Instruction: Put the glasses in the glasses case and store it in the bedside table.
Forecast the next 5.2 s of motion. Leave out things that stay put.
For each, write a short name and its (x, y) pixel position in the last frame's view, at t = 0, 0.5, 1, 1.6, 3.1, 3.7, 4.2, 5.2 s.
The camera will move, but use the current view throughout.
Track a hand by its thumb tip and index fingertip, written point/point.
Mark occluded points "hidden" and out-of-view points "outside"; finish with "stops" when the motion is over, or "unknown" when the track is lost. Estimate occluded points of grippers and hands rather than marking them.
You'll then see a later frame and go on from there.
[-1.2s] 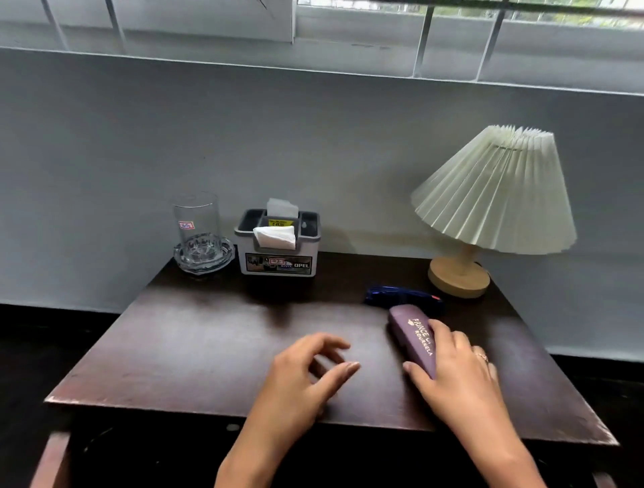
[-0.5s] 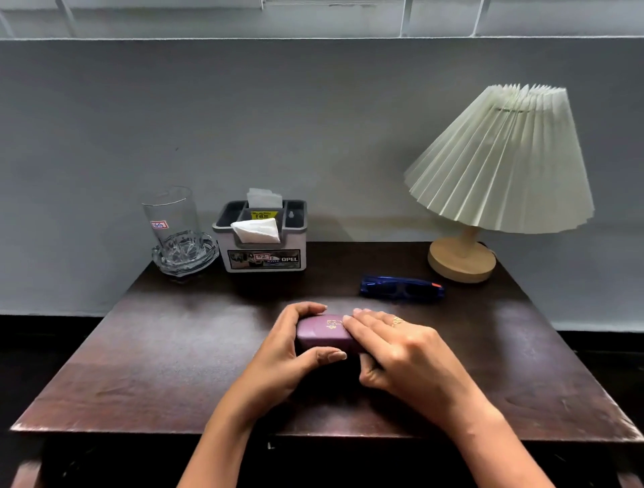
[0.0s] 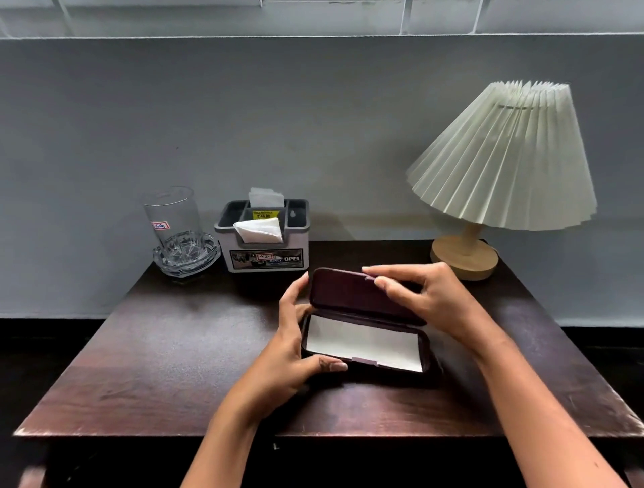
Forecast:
purple glasses case: (366, 324) (353, 310) (352, 308) (348, 306) (350, 317) (350, 317) (340, 330) outside
blue-framed glasses: (400, 273) (396, 261) (391, 265) (335, 321) hidden hidden hidden hidden
left hand: (349, 365)/(319, 277) (346, 352)/(313, 276) (345, 351)/(312, 278) (340, 348)/(308, 277) (330, 323)/(320, 293) (330, 321)/(317, 293) (311, 309)/(293, 296) outside
right hand: (374, 284)/(363, 270) (420, 273)/(413, 262) (418, 278)/(417, 264) (370, 317)/(350, 298) (381, 302)/(374, 292) (378, 307)/(371, 295) (348, 319)/(335, 295) outside/(416, 484)

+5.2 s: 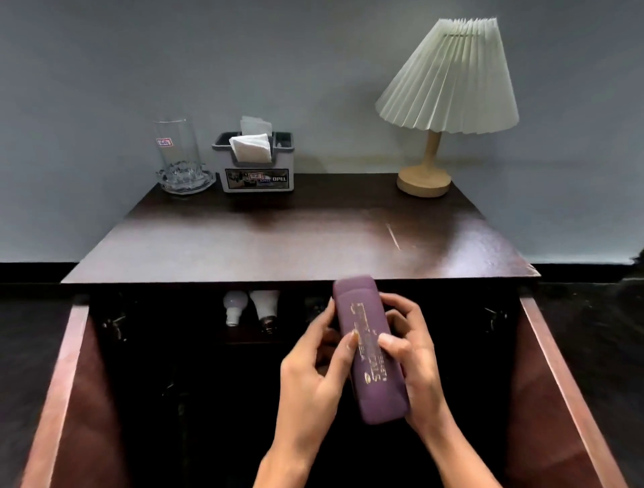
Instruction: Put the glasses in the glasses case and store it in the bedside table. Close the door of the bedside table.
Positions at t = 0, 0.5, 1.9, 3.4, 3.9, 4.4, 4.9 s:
purple glasses case: (369, 348) (374, 332) (372, 334) (389, 443) hidden hidden hidden
dark wooden cabinet door: (76, 413) (76, 413) (76, 413) (193, 351) (226, 345) (235, 325) (231, 311)
dark wooden cabinet door: (558, 413) (558, 413) (558, 413) (472, 429) (418, 402) (404, 356) (409, 343)
left hand: (359, 340)/(342, 299) (372, 336)/(359, 310) (350, 354)/(351, 325) (99, 446)/(119, 422) (274, 434)/(233, 367) (297, 349)/(266, 309) (300, 350)/(266, 301)
right hand: (378, 340)/(372, 302) (382, 319)/(380, 304) (384, 328)/(389, 316) outside/(551, 459) (408, 417)/(432, 400) (352, 357)/(388, 317) (350, 344)/(388, 301)

